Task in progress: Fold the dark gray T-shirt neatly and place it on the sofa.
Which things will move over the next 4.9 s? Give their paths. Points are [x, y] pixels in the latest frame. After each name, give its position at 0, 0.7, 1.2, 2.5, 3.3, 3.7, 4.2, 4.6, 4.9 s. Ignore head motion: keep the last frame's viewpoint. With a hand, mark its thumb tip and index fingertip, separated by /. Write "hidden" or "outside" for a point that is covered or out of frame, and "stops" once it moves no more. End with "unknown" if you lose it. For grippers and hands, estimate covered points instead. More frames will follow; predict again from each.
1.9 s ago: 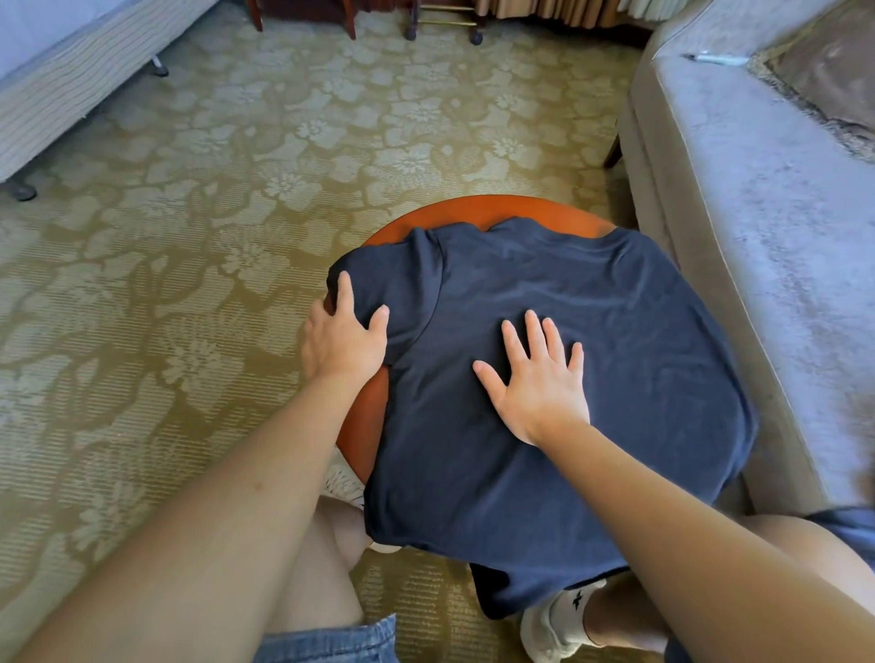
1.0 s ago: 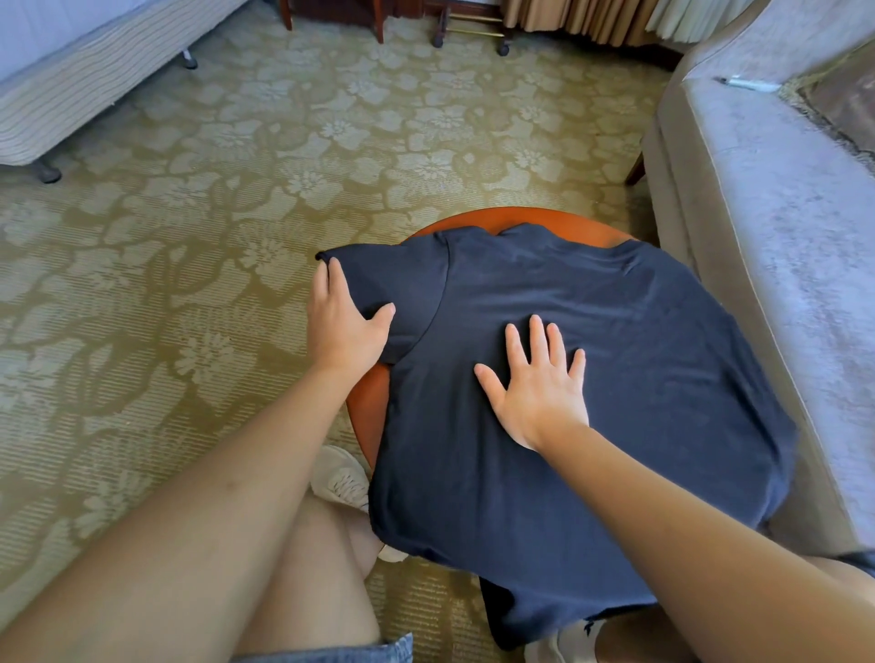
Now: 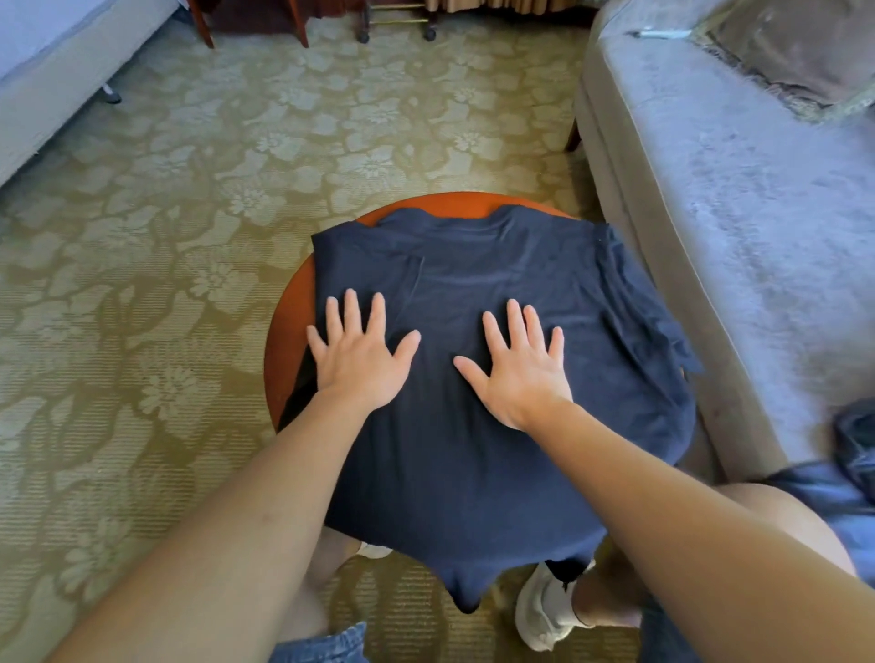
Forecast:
dark gray T-shirt: [479, 383] [472, 381] [464, 374] [459, 378] [473, 375] [478, 401] [490, 403] [469, 349] [469, 342]
left hand: [412, 330]/[376, 292] [430, 311]/[387, 277] [551, 331]/[518, 289] [415, 332]/[376, 299] [358, 335]/[318, 310] [340, 442]/[267, 423] [287, 326]/[291, 285] [346, 391]/[296, 348] [354, 390]/[311, 366]
right hand: [461, 355]/[491, 310] [614, 310]/[649, 284] [653, 301]/[677, 288] [547, 337]/[577, 305] [616, 320]/[654, 281] [648, 442]/[666, 420] [684, 308]/[666, 267] [622, 383]/[641, 356] [613, 380]/[650, 335]

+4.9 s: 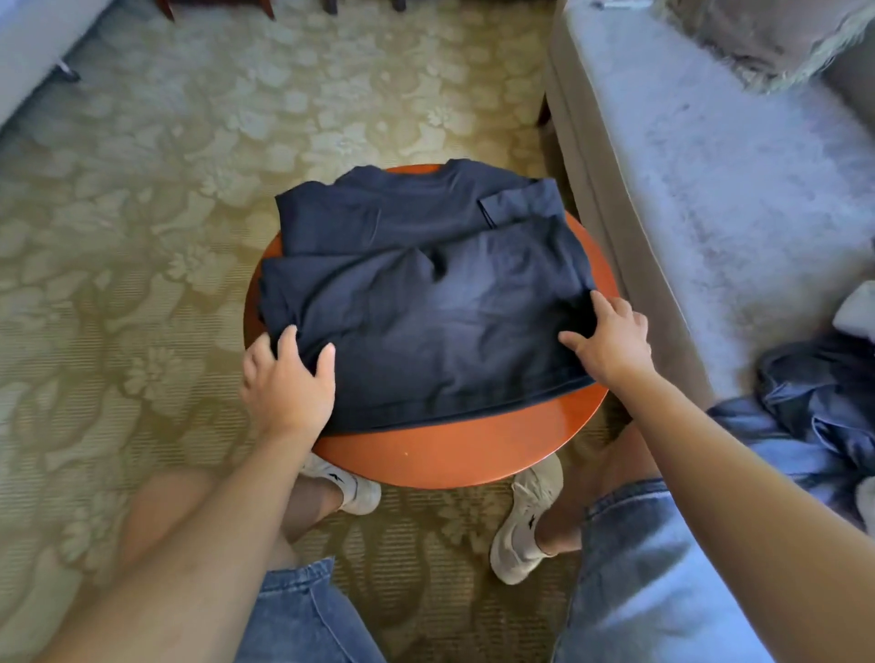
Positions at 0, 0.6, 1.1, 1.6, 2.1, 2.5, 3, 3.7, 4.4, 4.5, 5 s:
dark gray T-shirt: [431, 301] [428, 305] [434, 313] [449, 304] [439, 304] [434, 317] [441, 421] [449, 368] [436, 274] [437, 295] [437, 292]
left hand: [327, 348]/[287, 328] [281, 378]/[235, 354] [280, 356]/[265, 337] [327, 332]/[331, 284] [322, 338]/[341, 330] [270, 329]/[263, 379] [164, 370]/[184, 330] [123, 251]/[136, 239] [230, 135]/[218, 139] [279, 173]/[230, 166] [361, 282]/[318, 259]
right hand: [560, 331]/[594, 290] [605, 330]/[628, 312] [613, 338]/[629, 321] [594, 344]/[582, 306] [576, 312]/[567, 323] [597, 306]/[579, 334] [709, 331]/[690, 373] [772, 225]/[739, 261] [620, 114]/[631, 116] [598, 142]/[633, 134] [536, 282]/[563, 256]

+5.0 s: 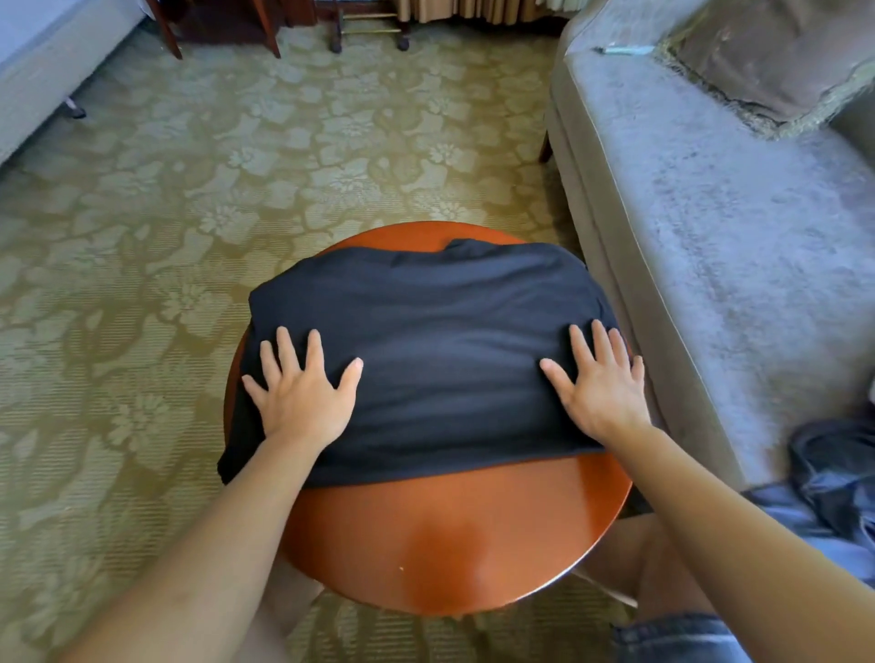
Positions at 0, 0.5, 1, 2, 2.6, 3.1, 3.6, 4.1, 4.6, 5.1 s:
dark gray T-shirt: [437, 362] [433, 365] [428, 369] [402, 376] [387, 375] [453, 360] [448, 369] [422, 376] [428, 392] [452, 422]
left hand: [355, 358]/[309, 329] [330, 356]/[291, 329] [326, 383]/[248, 351] [255, 395]/[265, 378] [266, 315]/[252, 239] [525, 383]/[484, 332] [441, 411]/[423, 360] [316, 352]/[245, 321] [330, 395]/[280, 335] [326, 393]/[349, 373]
right hand: [546, 358]/[574, 326] [546, 359]/[575, 328] [543, 367]/[572, 335] [500, 398]/[516, 353] [474, 390]/[491, 353] [553, 366]/[541, 366] [511, 376]/[499, 355] [505, 335]/[540, 310] [490, 353]/[543, 315] [553, 386]/[598, 312]

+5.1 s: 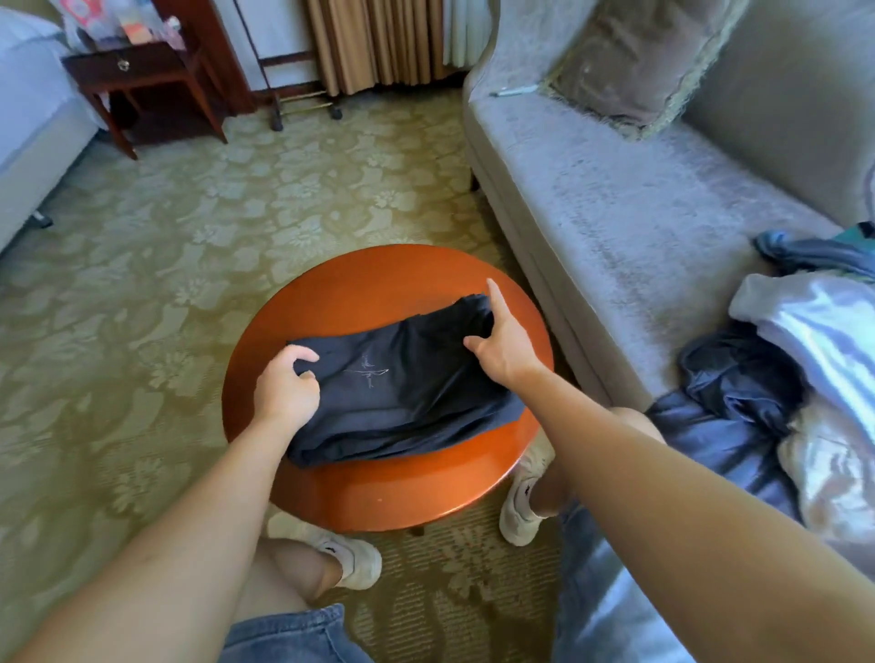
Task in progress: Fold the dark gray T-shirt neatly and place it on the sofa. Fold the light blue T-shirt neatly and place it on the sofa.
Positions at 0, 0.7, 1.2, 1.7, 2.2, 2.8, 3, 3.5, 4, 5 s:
dark gray T-shirt: [403, 383] outside outside outside outside outside outside hidden hidden hidden
light blue printed T-shirt: [813, 254] [813, 254] [813, 254] [813, 254] [846, 308] [806, 222] [739, 180] [437, 230] [388, 209] [393, 266]
left hand: [302, 376]/[318, 360] [866, 433]/[826, 362] outside [719, 352]/[700, 313] [680, 333]/[663, 302] [761, 247]/[707, 170] [853, 162]/[744, 38] outside/[430, 19] [136, 64]/[165, 79] outside
right hand: [470, 338]/[491, 280] outside outside outside outside outside outside unknown

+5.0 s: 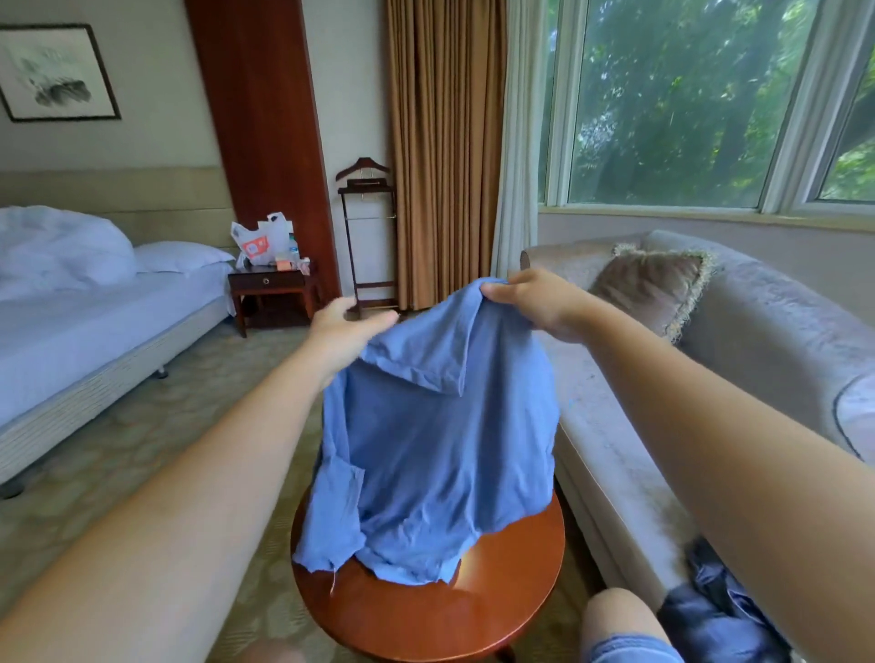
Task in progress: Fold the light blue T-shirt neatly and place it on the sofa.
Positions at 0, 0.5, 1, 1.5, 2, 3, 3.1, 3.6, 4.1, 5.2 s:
light blue printed T-shirt: [437, 437] [463, 487] [461, 494] [446, 484] [441, 485] [440, 478] [440, 473] [447, 462] [486, 448] [443, 372]
left hand: [395, 310]/[358, 297] [441, 434]/[449, 435] [434, 428]/[435, 439] [441, 369]/[440, 375] [457, 391]/[441, 409] [387, 387]/[377, 390] [393, 399]/[380, 388] [384, 374]/[388, 358] [347, 278]/[355, 278] [316, 353]/[312, 359]
right hand: [481, 289]/[496, 309] [466, 363]/[471, 379] [473, 379]/[473, 394] [464, 387]/[456, 389] [449, 392]/[448, 390] [526, 401]/[528, 409] [532, 385]/[533, 393] [567, 328]/[562, 339] [558, 234]/[544, 236] [545, 309]/[545, 310]

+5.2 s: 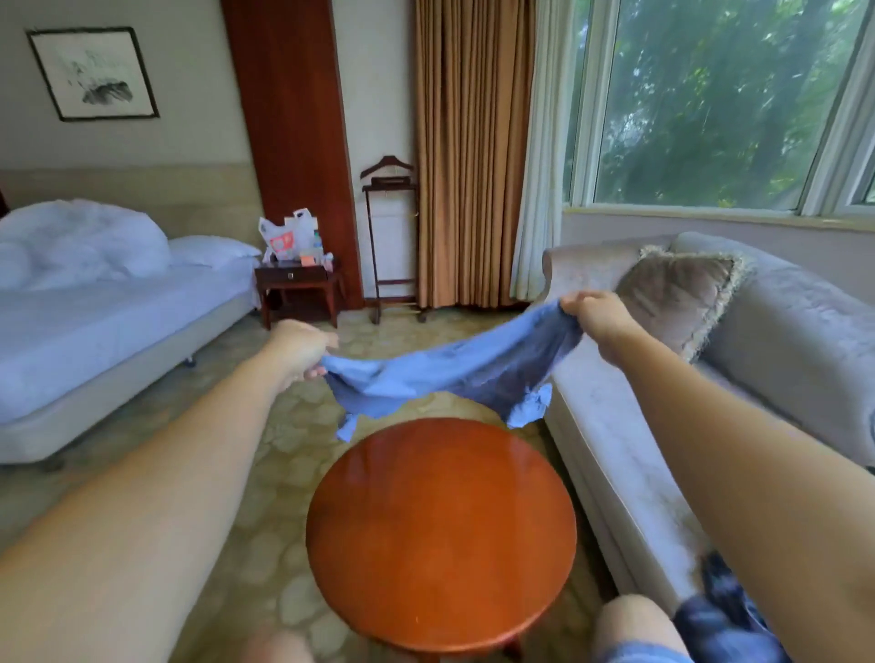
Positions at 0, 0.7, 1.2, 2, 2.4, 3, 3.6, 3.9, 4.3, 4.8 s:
light blue printed T-shirt: [458, 369] [452, 539] [447, 527] [448, 535] [444, 537] [461, 539] [467, 541] [468, 540] [458, 539] [440, 540]
left hand: [335, 346]/[331, 352] [395, 534]/[378, 539] [413, 512]/[395, 489] [425, 570]/[397, 541] [411, 539]/[394, 531] [359, 497]/[336, 479] [359, 497]/[315, 487] [359, 498]/[319, 484] [322, 496]/[293, 469] [372, 473]/[342, 428]
right hand: [562, 309]/[563, 311] [537, 506]/[540, 502] [459, 522]/[475, 493] [470, 580]/[488, 540] [456, 543]/[477, 516] [430, 513]/[445, 486] [449, 511]/[465, 487] [449, 511]/[465, 487] [417, 512]/[439, 485] [401, 514]/[424, 484]

